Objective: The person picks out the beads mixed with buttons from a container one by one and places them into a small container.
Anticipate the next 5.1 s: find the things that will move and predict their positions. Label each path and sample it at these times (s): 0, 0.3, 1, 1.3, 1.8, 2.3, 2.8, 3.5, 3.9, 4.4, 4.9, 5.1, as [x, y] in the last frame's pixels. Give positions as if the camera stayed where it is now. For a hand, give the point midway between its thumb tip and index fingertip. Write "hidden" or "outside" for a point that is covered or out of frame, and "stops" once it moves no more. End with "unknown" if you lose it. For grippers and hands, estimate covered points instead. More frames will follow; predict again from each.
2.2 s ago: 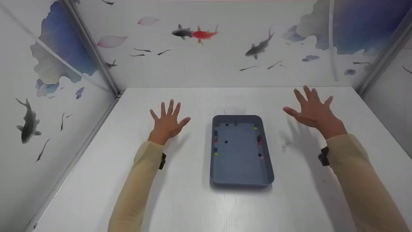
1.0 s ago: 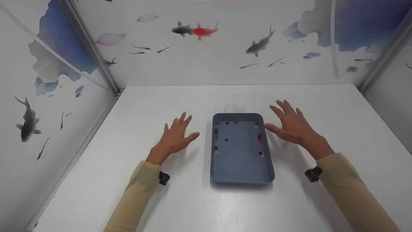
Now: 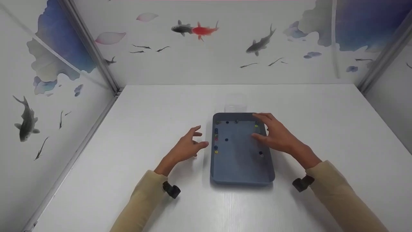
left hand: [208, 135] [210, 139] [216, 147] stops
right hand: [255, 126] [251, 127] [239, 129] [233, 130] [228, 134] [226, 138] [222, 141] [222, 146] stops

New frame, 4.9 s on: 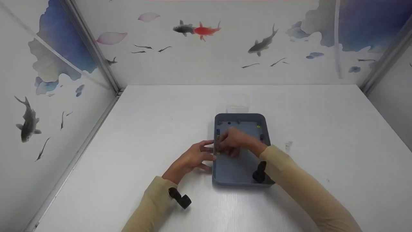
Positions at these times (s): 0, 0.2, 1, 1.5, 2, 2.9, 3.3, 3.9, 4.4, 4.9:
blue bead: [218, 148] [218, 146] [222, 138] [227, 127] [232, 118] [239, 105] [243, 103] [243, 104] [242, 105] [230, 107]
right hand: [222, 148] [222, 147] [226, 138] [230, 127] [235, 118] [241, 105] [246, 104] stops

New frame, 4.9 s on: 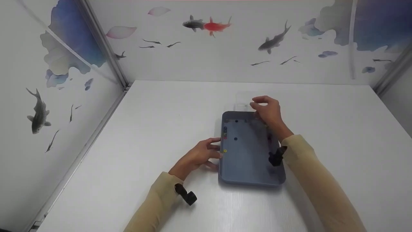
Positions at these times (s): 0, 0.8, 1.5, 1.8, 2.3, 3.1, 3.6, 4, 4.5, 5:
right hand: [255, 103] [247, 108] [238, 115] [235, 120] [231, 126] [230, 133] stops

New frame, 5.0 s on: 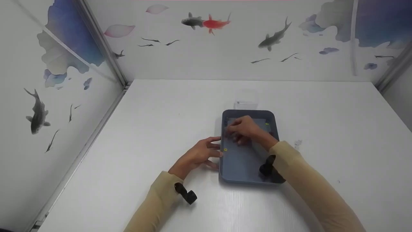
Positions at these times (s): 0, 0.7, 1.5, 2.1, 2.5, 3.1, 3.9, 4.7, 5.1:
green bead: [226, 130] [232, 122] [242, 105] [247, 101] [250, 100] [251, 101] [241, 103] stops
right hand: [230, 131] [235, 124] [245, 106] [250, 101] [253, 101] [255, 101] [251, 103] [242, 106] [239, 107]

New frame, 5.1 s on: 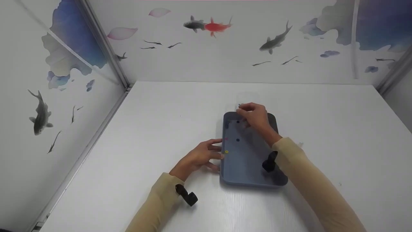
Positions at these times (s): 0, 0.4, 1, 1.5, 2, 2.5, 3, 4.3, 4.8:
right hand: [241, 109] [238, 112] [234, 118] [232, 122] [231, 125] [231, 127] [231, 128] [231, 126] [233, 122]

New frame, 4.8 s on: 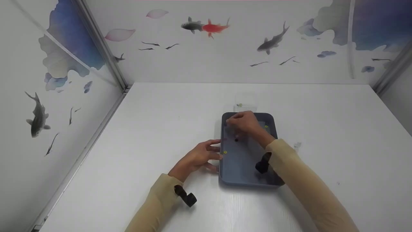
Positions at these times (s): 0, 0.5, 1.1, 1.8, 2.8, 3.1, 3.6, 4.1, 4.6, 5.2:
pale translucent bead: [227, 121] [231, 114] [243, 104] [252, 102] [244, 108] stops
right hand: [231, 123] [235, 115] [246, 106] [255, 104] [257, 104] [254, 106] [247, 108] [240, 112] [234, 118] [232, 122]

